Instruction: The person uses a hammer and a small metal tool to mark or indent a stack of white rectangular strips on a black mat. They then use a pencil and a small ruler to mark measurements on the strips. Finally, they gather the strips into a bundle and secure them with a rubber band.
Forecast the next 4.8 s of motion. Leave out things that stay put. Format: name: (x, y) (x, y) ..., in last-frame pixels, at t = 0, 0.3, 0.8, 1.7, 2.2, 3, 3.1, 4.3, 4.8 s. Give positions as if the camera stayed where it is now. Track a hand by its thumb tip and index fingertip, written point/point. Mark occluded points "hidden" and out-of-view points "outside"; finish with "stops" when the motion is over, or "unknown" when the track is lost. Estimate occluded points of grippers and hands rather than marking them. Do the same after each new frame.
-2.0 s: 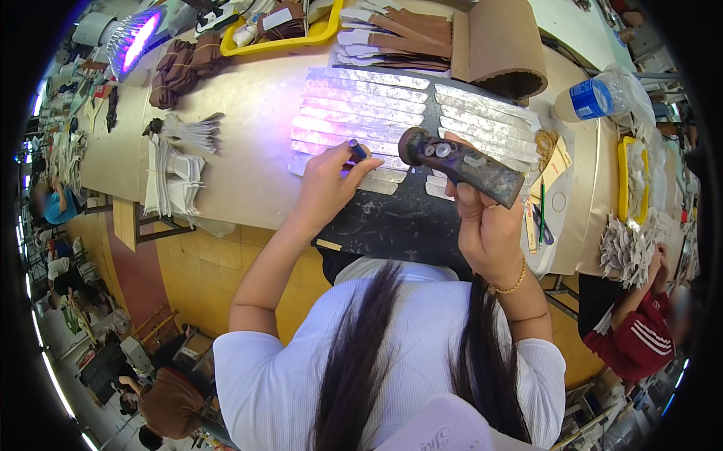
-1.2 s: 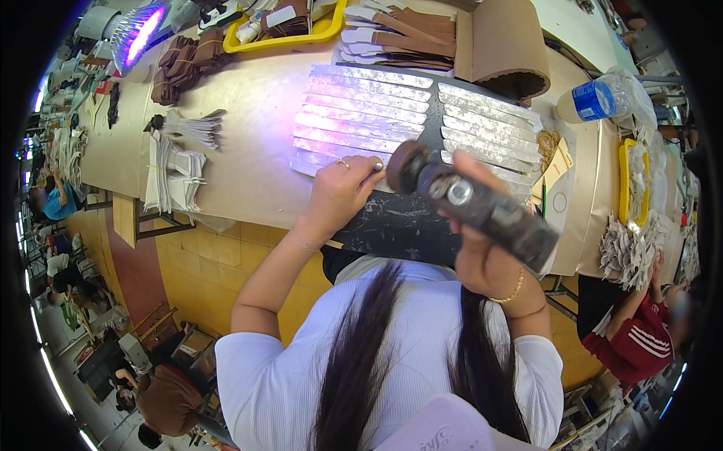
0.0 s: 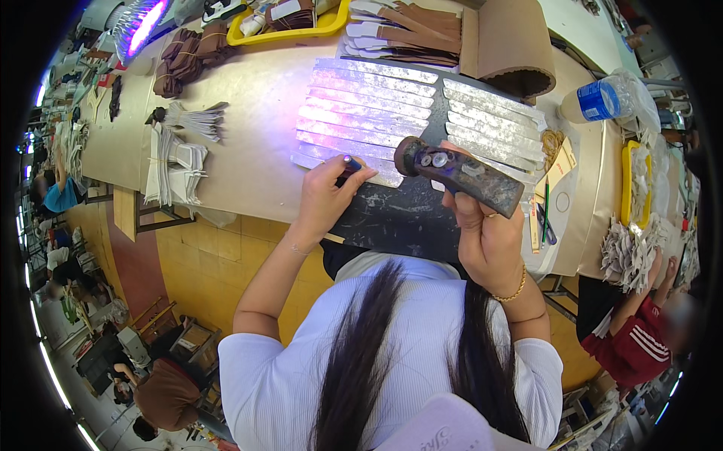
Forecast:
hammer with blue grip: (458, 176) (453, 174) (481, 165) (548, 185) (549, 187) (547, 194) (546, 195) (552, 222) (575, 251)
small blue metal punch: (351, 165) (362, 177) (354, 173) (434, 161) (435, 167) (438, 183) (439, 184) (446, 159) (463, 181)
left hand: (370, 171)/(360, 168) (373, 179)/(364, 173) (368, 177)/(360, 172) (444, 181)/(428, 172) (444, 185)/(428, 175) (447, 197)/(444, 189) (448, 197)/(445, 188) (460, 176)/(445, 169) (466, 191)/(460, 177)
right hand: (443, 198)/(442, 170) (439, 201)/(437, 161) (464, 189)/(464, 158) (543, 197)/(531, 184) (548, 199)/(531, 186) (541, 207)/(529, 196) (541, 207)/(530, 197) (547, 233)/(541, 199) (545, 244)/(551, 206)

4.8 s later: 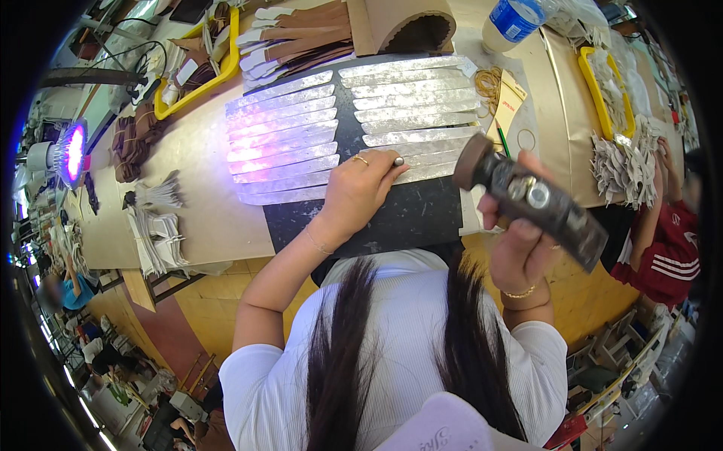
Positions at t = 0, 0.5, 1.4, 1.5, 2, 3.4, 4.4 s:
hammer with blue grip: (528, 201) (496, 162) (533, 172) (529, 185) (504, 146) (518, 127) (537, 149)
small blue metal punch: (398, 162) (368, 142) (392, 144) (398, 143) (373, 123) (371, 109) (396, 117)
left hand: (405, 171)/(393, 160) (392, 153)/(377, 152) (403, 153)/(387, 149) (405, 155)/(390, 149) (391, 134)/(380, 136) (393, 122)/(380, 121) (408, 129)/(390, 123)
right hand: (485, 205)/(479, 158) (495, 178)/(478, 138) (509, 186)/(498, 131) (475, 184)/(469, 134) (491, 162)/(483, 148) (506, 147)/(484, 129) (498, 155)/(490, 123)

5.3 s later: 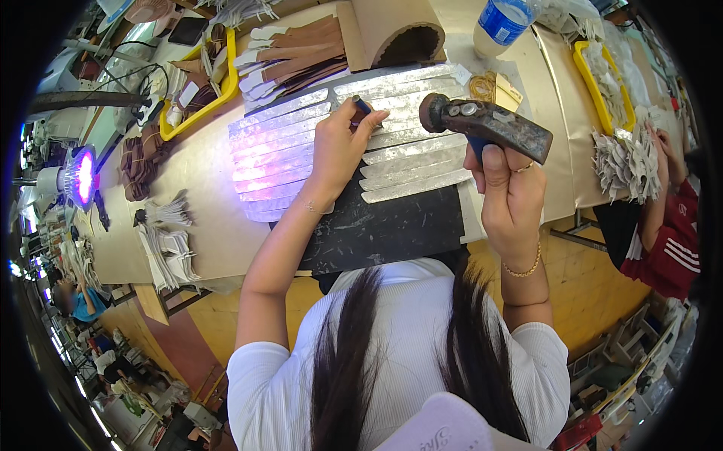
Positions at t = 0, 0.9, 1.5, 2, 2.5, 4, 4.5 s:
hammer with blue grip: (485, 126) (484, 118) (407, 110) (464, 98) (466, 102) (459, 92) (438, 64)
small blue metal punch: (363, 107) (365, 108) (361, 101) (357, 94) (365, 97) (367, 87) (374, 94)
left hand: (385, 115)/(370, 117) (386, 118)/(371, 120) (399, 130)/(384, 125) (380, 103)/(369, 106) (386, 105)/(371, 106) (386, 96)/(369, 96) (390, 101)/(370, 99)
right hand: (484, 146)/(466, 133) (473, 140)/(467, 138) (429, 131)/(423, 112) (462, 119)/(454, 118) (464, 125)/(458, 130) (462, 115)/(450, 105) (441, 93)/(436, 73)

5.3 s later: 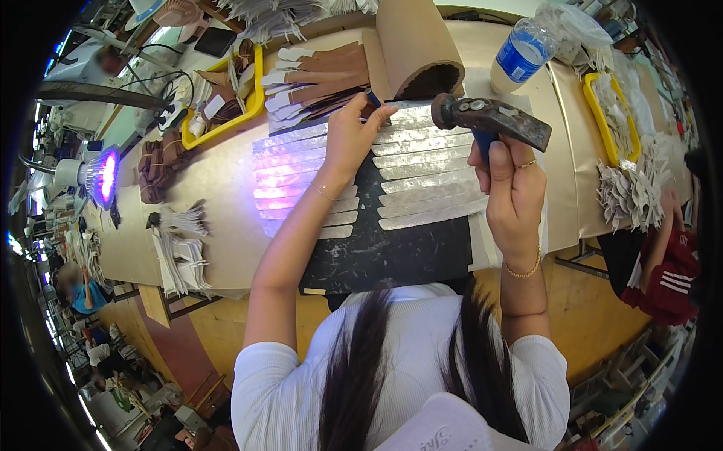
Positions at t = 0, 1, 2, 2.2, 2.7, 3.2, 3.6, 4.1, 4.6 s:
hammer with blue grip: (488, 122) (412, 106) (470, 111) (464, 107) (437, 91) (574, 183) (572, 201) stops
small blue metal punch: (373, 100) hidden (372, 95) (378, 99) (367, 97) (355, 95) (482, 230) hidden hidden
green pencil: hidden hidden hidden hidden (516, 196) (516, 196) (515, 194) (527, 180) (524, 201)
small yellow ruler template: hidden hidden hidden hidden (517, 212) (517, 212) (517, 212) (508, 208) (496, 203)
left hand: (392, 109)/(382, 112) (406, 124)/(386, 122) (390, 101)/(376, 105) (394, 107)/(378, 106) (380, 110)/(373, 104) (380, 105)/(371, 107) (474, 243)/(463, 232) (486, 235)/(490, 222) (490, 249)/(497, 233)
right hand: (491, 142)/(476, 128) (435, 124)/(427, 104) (475, 132)/(465, 112) (474, 129)/(463, 110) (443, 121)/(441, 94) (569, 185)/(577, 176) (513, 188)/(521, 182) (515, 185)/(521, 180) (510, 208)/(520, 206)

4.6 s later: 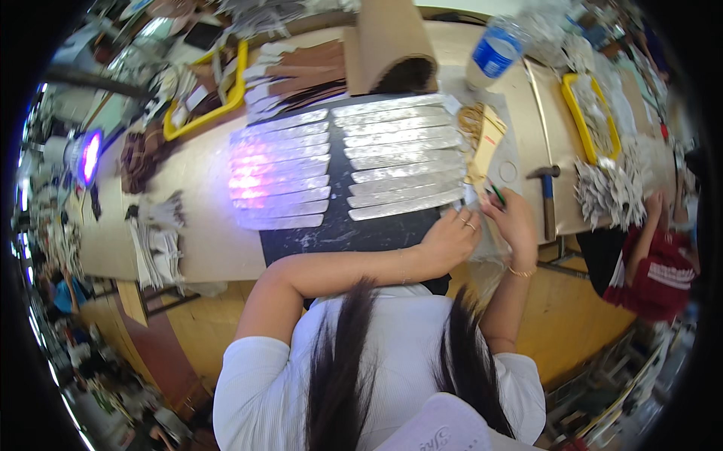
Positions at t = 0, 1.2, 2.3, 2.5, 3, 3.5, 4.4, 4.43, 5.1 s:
green pencil: (498, 195) (418, 166) (373, 160) (373, 161) (367, 159) (342, 138) (306, 121) (304, 121) (321, 108)
small yellow ruler template: (469, 196) (249, 227) (265, 121) (264, 119) (262, 120) stops
left hand: (464, 244)/(472, 228) (285, 237)/(285, 224) (297, 135)/(298, 123) (295, 136)/(297, 123) (294, 136)/(299, 123) (299, 131)/(300, 124) (301, 129)/(299, 131) (302, 130)/(299, 132) (296, 130)/(297, 121)
right hand: (484, 204)/(495, 202) (419, 184)/(425, 152) (358, 182)/(372, 171) (357, 184)/(370, 173) (355, 184)/(367, 173) (346, 159)/(356, 149) (310, 128)/(314, 122) (309, 128)/(314, 122) (334, 112)/(336, 102)

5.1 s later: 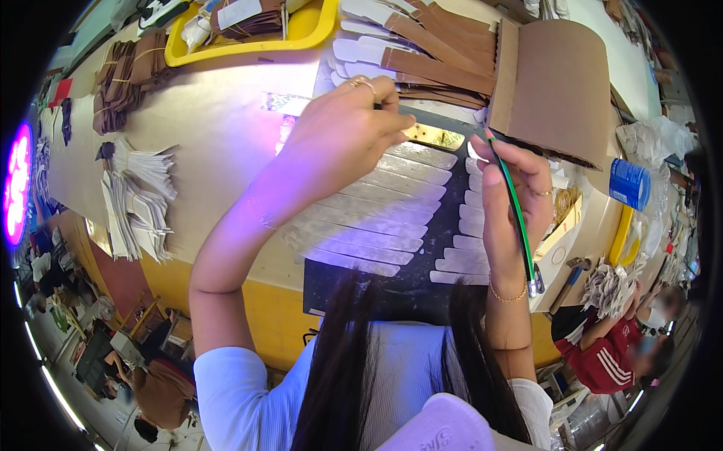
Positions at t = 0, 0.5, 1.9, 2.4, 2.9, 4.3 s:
green pencil: (516, 211) (508, 240) (462, 196) (506, 235) (501, 242) (501, 241)
small yellow ruler template: (365, 118) (364, 138) (358, 132) (359, 155) stops
left hand: (402, 136)/(407, 122) (394, 159)/(403, 147) (396, 150)/(401, 144) (386, 173)/(400, 163) stops
right hand: (484, 165)/(491, 149) (478, 198)/(485, 185) (421, 162)/(433, 162) (469, 185)/(476, 188) (462, 195)/(471, 197) (460, 193)/(473, 203)

